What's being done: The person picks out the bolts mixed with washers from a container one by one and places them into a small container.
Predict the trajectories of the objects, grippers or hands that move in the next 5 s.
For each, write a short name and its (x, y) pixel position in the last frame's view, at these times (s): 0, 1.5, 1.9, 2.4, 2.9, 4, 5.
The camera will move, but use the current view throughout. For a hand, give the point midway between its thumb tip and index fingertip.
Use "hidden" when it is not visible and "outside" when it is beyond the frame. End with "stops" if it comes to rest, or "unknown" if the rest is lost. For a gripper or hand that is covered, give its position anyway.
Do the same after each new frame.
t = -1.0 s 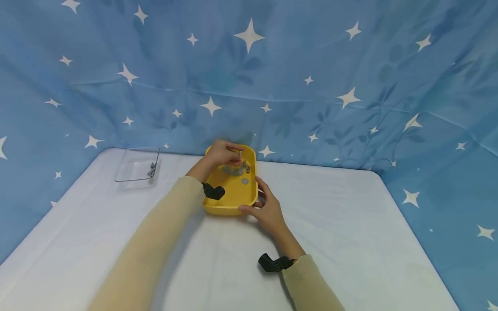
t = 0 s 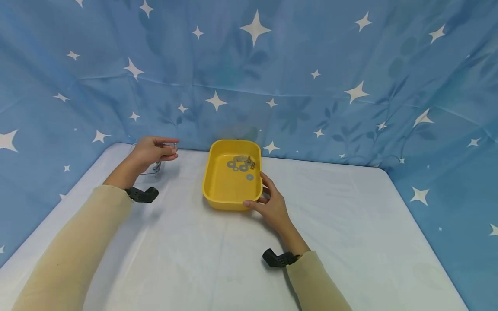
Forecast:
small silver bolt: (176, 148) (155, 163) hidden hidden hidden hidden hidden
left hand: (180, 146) (156, 163) (158, 157) (187, 140) (221, 144) (253, 156) (256, 155)

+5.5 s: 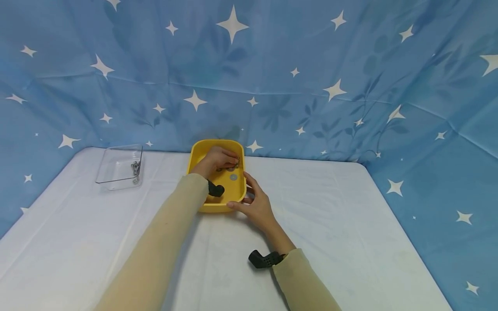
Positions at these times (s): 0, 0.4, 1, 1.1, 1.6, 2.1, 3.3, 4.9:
small silver bolt: hidden hidden (236, 159) (236, 158) (237, 152) (214, 147) (130, 153) hidden
left hand: (241, 159) (241, 159) (241, 155) (241, 155) (239, 150) (219, 144) (134, 150) unknown

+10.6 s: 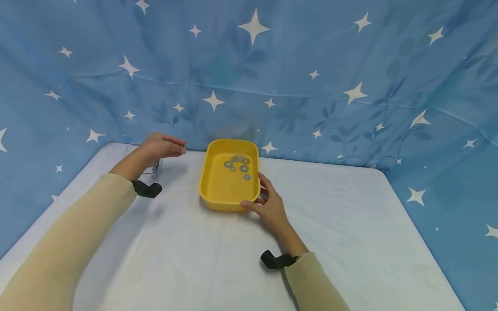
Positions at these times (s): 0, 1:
small silver bolt: (184, 148) (154, 160)
left hand: (189, 145) (156, 156)

